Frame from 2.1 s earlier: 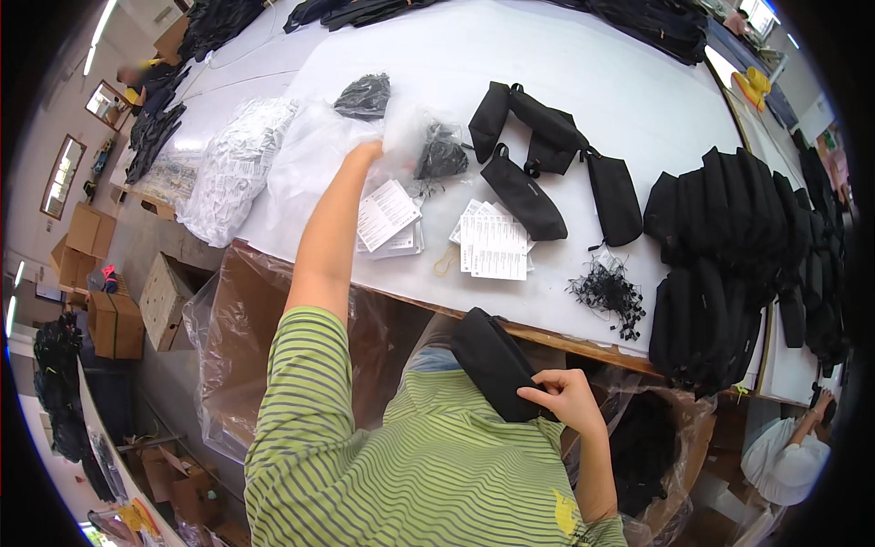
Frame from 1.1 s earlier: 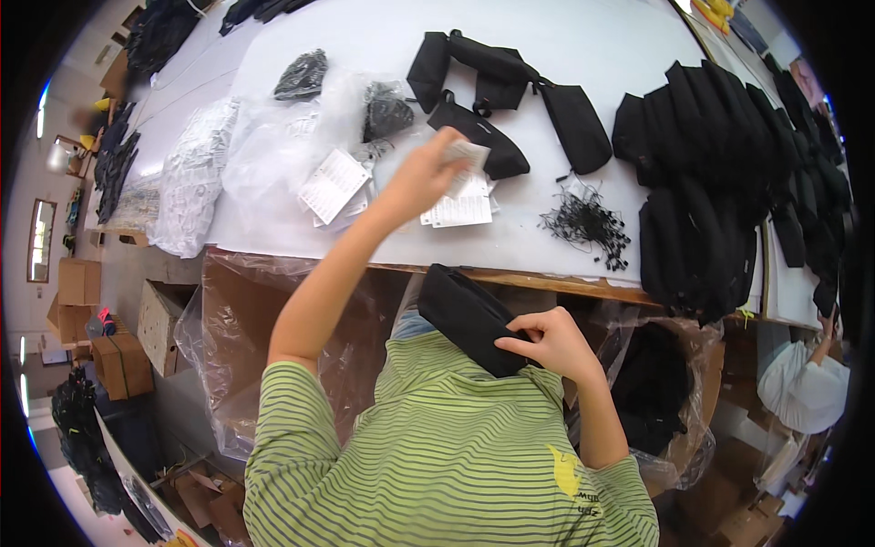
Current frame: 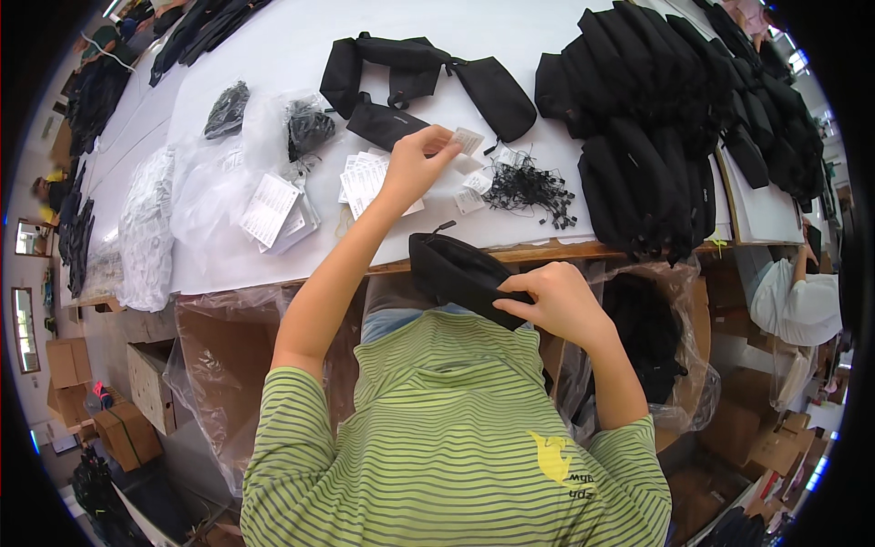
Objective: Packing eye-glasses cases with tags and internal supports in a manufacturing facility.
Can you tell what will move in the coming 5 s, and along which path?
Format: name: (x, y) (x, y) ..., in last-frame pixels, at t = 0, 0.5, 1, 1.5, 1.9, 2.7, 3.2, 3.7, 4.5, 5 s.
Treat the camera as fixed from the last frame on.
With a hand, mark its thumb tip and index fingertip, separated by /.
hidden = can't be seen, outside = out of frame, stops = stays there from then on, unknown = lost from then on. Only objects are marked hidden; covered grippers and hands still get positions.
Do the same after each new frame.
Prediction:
black zippered glasses case: (468, 278) (472, 238) (425, 222) (467, 264) (453, 251) (416, 231) (458, 233) (481, 273) (675, 188) (660, 176)
left hand: (459, 149)/(456, 143) (438, 224)/(427, 192) (427, 227)/(423, 210) (480, 277)/(473, 245) (454, 244)/(460, 232) (393, 202)/(414, 200) (400, 241)/(384, 212) (412, 258)/(413, 250) (367, 193)/(335, 176) (362, 196)/(348, 178)
right hand: (501, 305)/(506, 291) (510, 278)/(513, 261) (506, 249)/(501, 247) (513, 221)/(518, 200) (515, 246)/(509, 236) (470, 305)/(469, 283) (506, 272)/(509, 219) (529, 265)/(528, 250) (677, 188)/(685, 165) (526, 146)/(538, 144)

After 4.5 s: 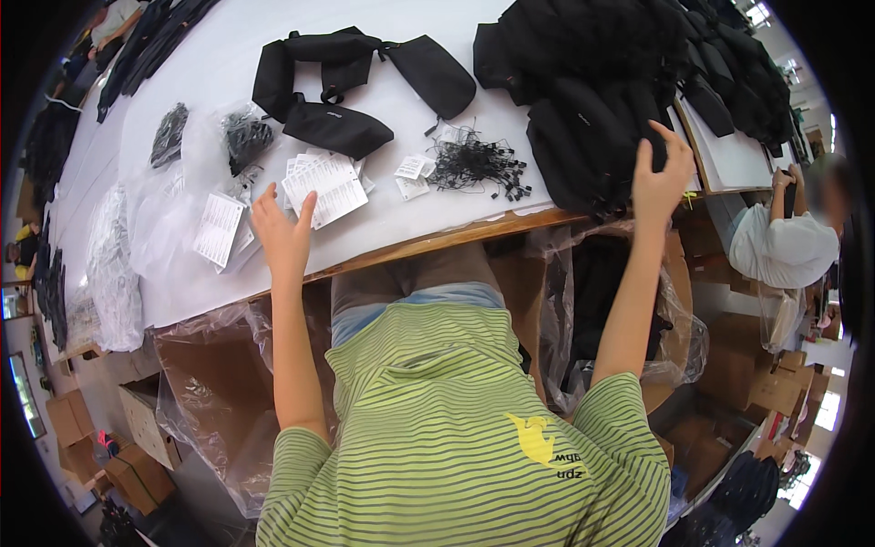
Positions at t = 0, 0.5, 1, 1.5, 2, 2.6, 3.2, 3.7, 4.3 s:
black zippered glasses case: (632, 144) (615, 133) stops
black and white hang tag: hidden (324, 185) (317, 188) (294, 180) (304, 191) (319, 184) (361, 228) (363, 232) (379, 273)
black string tag fastener: hidden hidden (509, 41) (516, 15) (511, 7) (500, 8) (382, 192) (384, 201) (385, 236)
left hand: (311, 197)/(277, 185) (308, 200)/(291, 184) (305, 190)/(286, 173) (303, 168)/(298, 162) (313, 172)/(311, 172) (354, 202)/(304, 164) (370, 219)/(358, 211) (376, 229)/(367, 223) (376, 238)/(382, 241)
right hand: (635, 143)/(641, 119) (471, 121)/(484, 117) (498, 26)/(499, 24) (511, 20)/(515, 2) (517, 6)/outside (509, 12)/(505, 0) (391, 203)/(386, 169) (390, 213)/(388, 186) (392, 241)/(397, 237)

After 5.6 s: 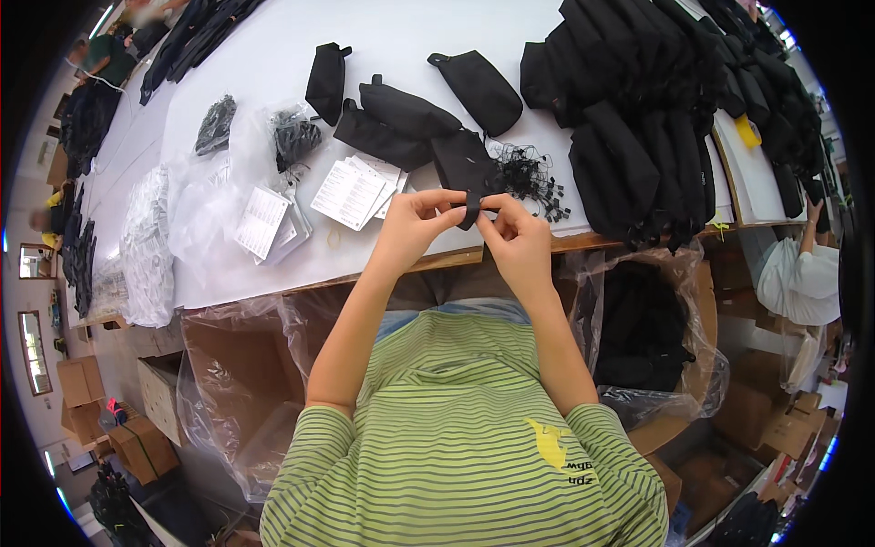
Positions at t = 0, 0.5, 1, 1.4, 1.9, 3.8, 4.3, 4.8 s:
black zippered glasses case: (463, 161) (464, 181) (464, 181) (464, 181) (464, 181) (425, 248) (426, 216) (438, 235)
black and white hang tag: hidden (464, 244) (476, 252) (476, 256) hidden hidden (477, 259) (567, 276)
black string tag fastener: (472, 205) (459, 220) (481, 237) (481, 240) (478, 251) hidden (486, 230) (527, 229)
left hand: (463, 214)/(467, 199) (427, 205)/(422, 202) (470, 243)/(466, 238) (472, 245)/(468, 244) (477, 263)/(471, 262) (416, 263)/(425, 253) (424, 250)/(414, 237) (423, 247)/(414, 233)
right hand: (478, 216)/(481, 208) (492, 229)/(498, 218) (501, 223)/(500, 216) (492, 232)/(497, 222) (478, 230)/(484, 225) (456, 238)/(451, 229) (472, 273)/(497, 216) (570, 262)/(554, 233)

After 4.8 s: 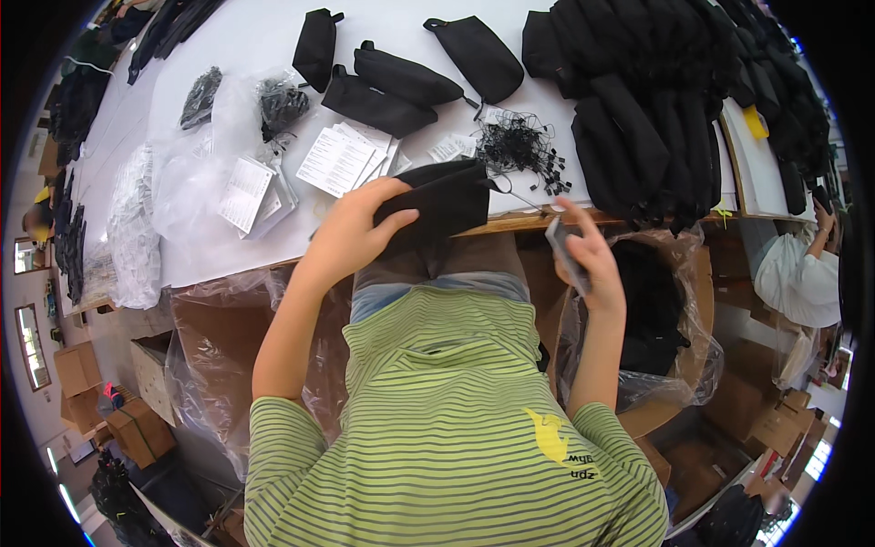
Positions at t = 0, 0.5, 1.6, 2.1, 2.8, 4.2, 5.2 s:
black zippered glasses case: (431, 205) (457, 305) (463, 301) (479, 253) (419, 205) (375, 208) (348, 200)
black and white hang tag: (567, 253) (578, 177) hidden hidden hidden hidden hidden
small white desiccant packet: (451, 148) (451, 148) (451, 148) (481, 160) hidden hidden hidden
left hand: (415, 217)/(405, 202) (445, 329)/(440, 310) (471, 283)/(459, 277) (462, 165)/(461, 156) (415, 215)/(423, 192) (376, 184)/(393, 180) (346, 186)/(357, 175)
right hand: (570, 239)/(555, 208) (591, 178)/(576, 195) (490, 310)/(497, 298) (515, 292)/(519, 273) (459, 266)/(474, 243) (446, 272)/(445, 260) (411, 277)/(402, 244)

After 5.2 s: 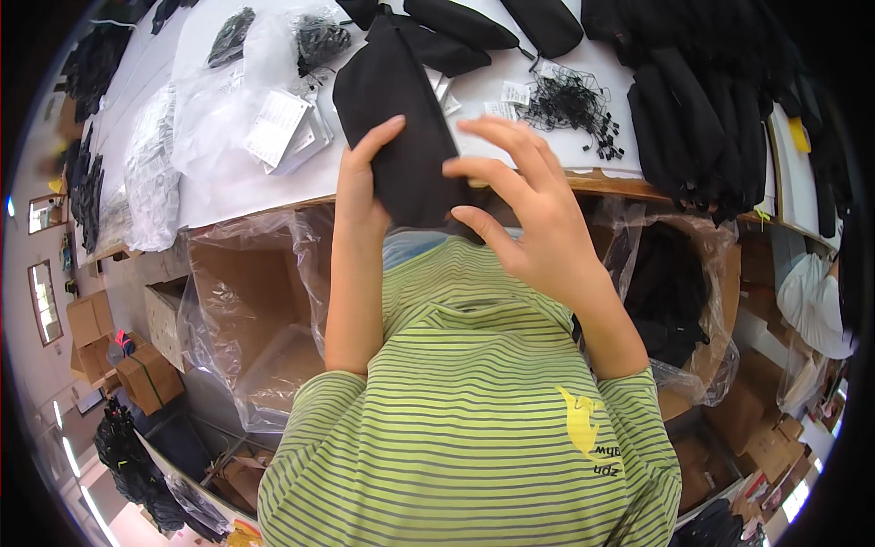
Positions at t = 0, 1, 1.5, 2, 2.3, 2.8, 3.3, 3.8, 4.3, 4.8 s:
black zippered glasses case: (396, 130) (459, 168) (632, 118) (706, 126) (703, 110) stops
black and white hang tag: hidden (382, 94) (382, 94) (382, 94) (382, 94) (382, 94) (379, 89) (423, 145) (430, 164) (460, 208)
black string tag fastener: hidden hidden hidden hidden hidden hidden (606, 3) (474, 124) (473, 136) (479, 174)
left hand: (393, 118)/(404, 109) (397, 162)/(385, 114) (390, 128)/(388, 104) (389, 114)/(371, 86) (360, 106)/(344, 79) (379, 97)/(351, 71) (364, 86)/(351, 83) (453, 146)/(430, 118) (450, 157)/(441, 147) (438, 182)/(450, 177)
right hand: (461, 220)/(456, 181) (539, 171)/(530, 131) (691, 167)/(697, 148) (716, 136)/(729, 118) (655, 116)/(657, 110) (537, 125)/(540, 121) (611, 2)/(616, 8) (481, 129)/(491, 136) (475, 144)/(486, 146) (489, 176)/(494, 168)

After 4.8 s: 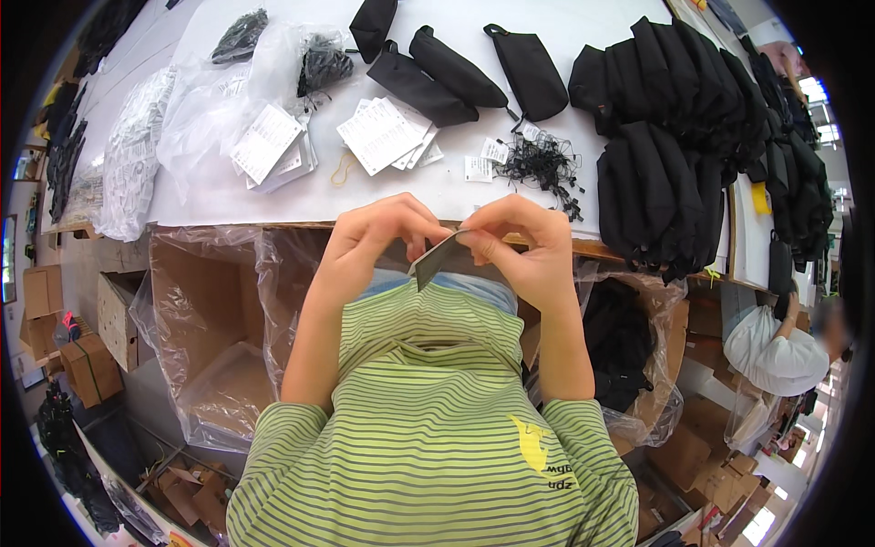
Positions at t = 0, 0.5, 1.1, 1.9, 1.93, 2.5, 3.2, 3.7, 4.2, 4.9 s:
black zippered glasses case: (457, 70) (457, 70) (512, 50) (479, 146) (478, 146) (461, 159) (458, 160) (458, 160) (458, 160) (469, 165)
black zippered glasses case: (420, 90) (420, 90) (494, 64) (489, 86) (489, 87) (485, 106) stops
black and white hang tag: (437, 258) (474, 273) (509, 285) hidden hidden hidden (473, 237) (466, 240) (465, 240) (449, 265)
black string tag fastener: (458, 230) (483, 233) (534, 279) (529, 250) (528, 250) (455, 236) (465, 237) (468, 250) (464, 247) hidden
left hand: (421, 232)/(432, 229) (475, 219)/(473, 214) (500, 68)/(511, 31) (487, 232)/(508, 216) (488, 230)/(508, 214) (448, 247)/(443, 235) (437, 242)/(437, 235) (457, 258)/(454, 253) (457, 259)/(456, 255) (452, 151)/(445, 126)
right hand: (466, 232)/(472, 225) (486, 247)/(489, 252) (536, 281)/(545, 286) (532, 251)/(535, 254) (531, 249)/(535, 251) (465, 245)/(469, 232) (508, 235)/(511, 231) (477, 237)/(476, 242) (469, 241)/(472, 249) (518, 206)/(510, 206)

